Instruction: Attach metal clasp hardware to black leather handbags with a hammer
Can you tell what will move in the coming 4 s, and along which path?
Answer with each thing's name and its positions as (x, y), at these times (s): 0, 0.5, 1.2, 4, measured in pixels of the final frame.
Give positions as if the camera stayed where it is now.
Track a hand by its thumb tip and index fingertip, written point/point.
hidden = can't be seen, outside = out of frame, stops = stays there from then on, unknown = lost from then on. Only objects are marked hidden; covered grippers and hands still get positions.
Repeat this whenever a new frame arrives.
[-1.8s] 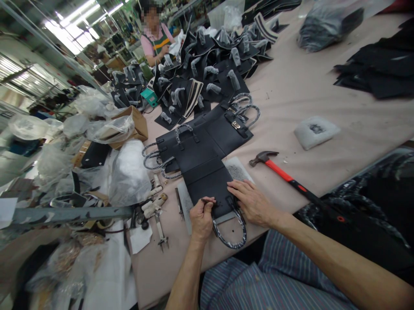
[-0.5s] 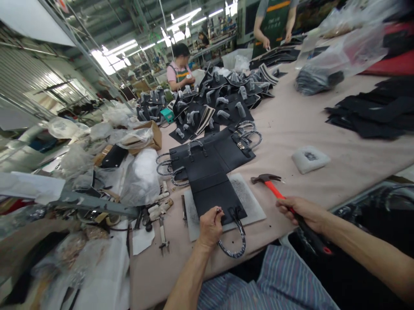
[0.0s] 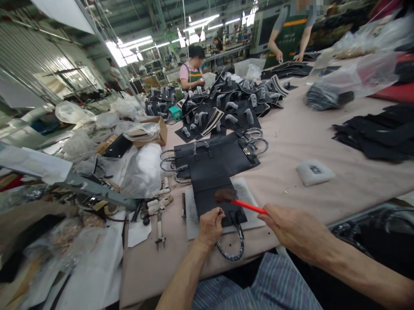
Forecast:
red-handled claw hammer: (262, 211) (268, 210) (288, 202) (288, 202)
thin metal punch: (220, 212) (220, 210) (219, 211) (178, 207)
right hand: (260, 216)/(269, 223) (265, 218)/(270, 226) (259, 208)/(252, 197) (236, 200)/(234, 201)

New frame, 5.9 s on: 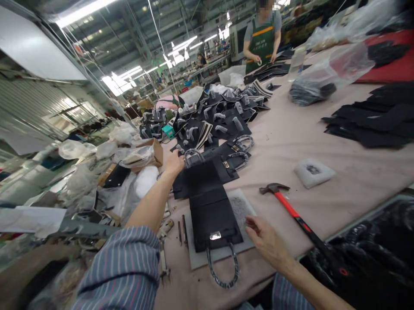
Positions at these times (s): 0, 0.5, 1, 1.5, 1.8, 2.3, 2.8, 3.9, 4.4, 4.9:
two-pronged metal punch: (163, 261) (163, 261) (163, 261) (163, 261) (163, 256) (165, 254) (211, 222) (218, 225) stops
left hand: (186, 151)/(183, 154) (221, 283)/(217, 255) (233, 288)/(231, 282) (195, 275)/(197, 264) (168, 256)/(163, 266) (169, 252)/(167, 253) (217, 222)/(214, 220) (225, 227)/(224, 223) stops
right hand: (249, 227)/(244, 219) (244, 242)/(234, 224) (244, 242)/(237, 224) (244, 244)/(238, 223) (242, 243)/(236, 223) stops

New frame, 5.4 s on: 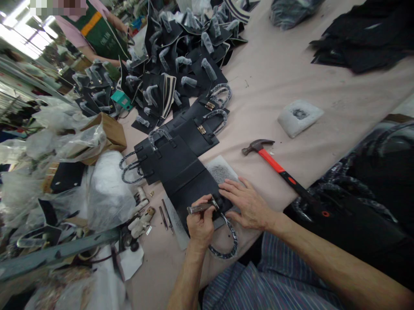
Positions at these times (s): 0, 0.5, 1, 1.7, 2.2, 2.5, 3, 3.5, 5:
red-handled claw hammer: (281, 170) (281, 170) (281, 170) (281, 170) (281, 170) (281, 170) (275, 177) (292, 155) (276, 177)
two-pronged metal punch: (202, 207) (202, 207) (199, 206) (204, 207) (207, 206) (211, 205) (213, 207) (211, 205) hidden
left hand: (210, 206)/(209, 202) (209, 206)/(210, 201) (207, 206)/(207, 201) (212, 206)/(211, 201) (213, 205)/(214, 200) (215, 205)/(216, 198) (217, 206)/(217, 199) (217, 207)/(220, 203) unknown
right hand: (227, 213)/(218, 193) (227, 214)/(218, 193) (228, 214)/(218, 193) (227, 213)/(218, 194) (227, 214)/(219, 194) (230, 213)/(221, 195) (273, 181)/(271, 176) (273, 203)/(276, 201) unknown

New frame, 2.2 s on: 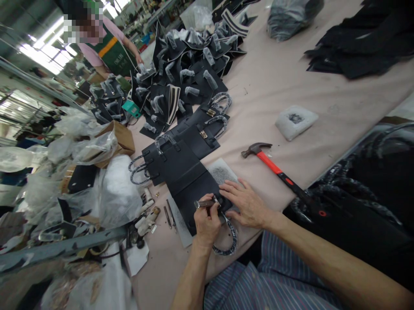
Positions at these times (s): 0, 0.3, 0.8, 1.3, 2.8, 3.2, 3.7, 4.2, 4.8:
red-handled claw hammer: (278, 171) (278, 171) (274, 179) (280, 156) (273, 177) stops
black leather handbag panel: (188, 175) (187, 177) (183, 178) (183, 178) (183, 178) (183, 178) (184, 181) (182, 182) (179, 182)
two-pronged metal punch: (207, 203) (211, 201) (214, 200) (214, 197) hidden (203, 196) (163, 229) (170, 238) (174, 236)
right hand: (227, 212)/(219, 194) (230, 211)/(221, 194) (271, 182)/(269, 177) (254, 192)/(262, 193) unknown

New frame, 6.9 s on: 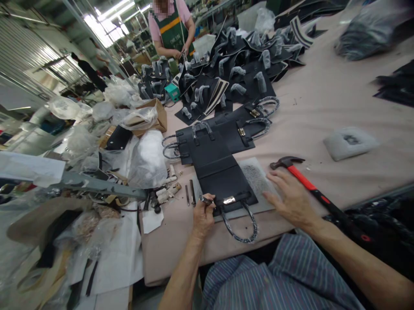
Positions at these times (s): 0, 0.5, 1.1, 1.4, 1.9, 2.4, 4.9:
red-handled claw hammer: (310, 187) (314, 197) (251, 194) (251, 202) (281, 179) (314, 184) (314, 184)
two-pronged metal punch: (207, 202) (210, 199) (211, 201) (211, 202) (211, 198) (209, 201) (177, 216)
left hand: (211, 203)/(213, 201) (212, 205)/(214, 201) (213, 206)/(215, 201) (213, 206)/(215, 200) (213, 204)/(215, 198) (213, 204)/(214, 198) (219, 217)/(219, 216)
right hand: (267, 191)/(268, 176) (300, 193)/(309, 196) (243, 202)/(255, 210) (243, 202)/(257, 210) (275, 183)/(283, 195) (254, 194)/(246, 185) (229, 213)/(225, 214)

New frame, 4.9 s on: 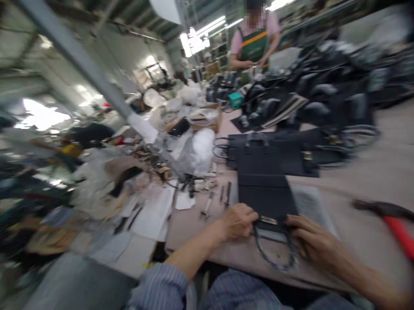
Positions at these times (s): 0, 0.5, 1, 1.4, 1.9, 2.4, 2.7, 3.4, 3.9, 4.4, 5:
thick flat metal punch: (228, 194) (228, 194) (228, 194) (228, 194) (228, 194) (231, 195) (233, 195) (255, 203) (253, 205) (253, 209) (255, 209)
left hand: (256, 227)/(256, 227) (261, 221)/(262, 223) (249, 226)/(260, 227) (233, 206)/(240, 202) (232, 197)/(230, 200) unknown
right hand: (270, 230)/(264, 229) (310, 246)/(288, 225) (300, 247)/(287, 227) (298, 248)/(288, 221) (298, 238)/(287, 219) stops

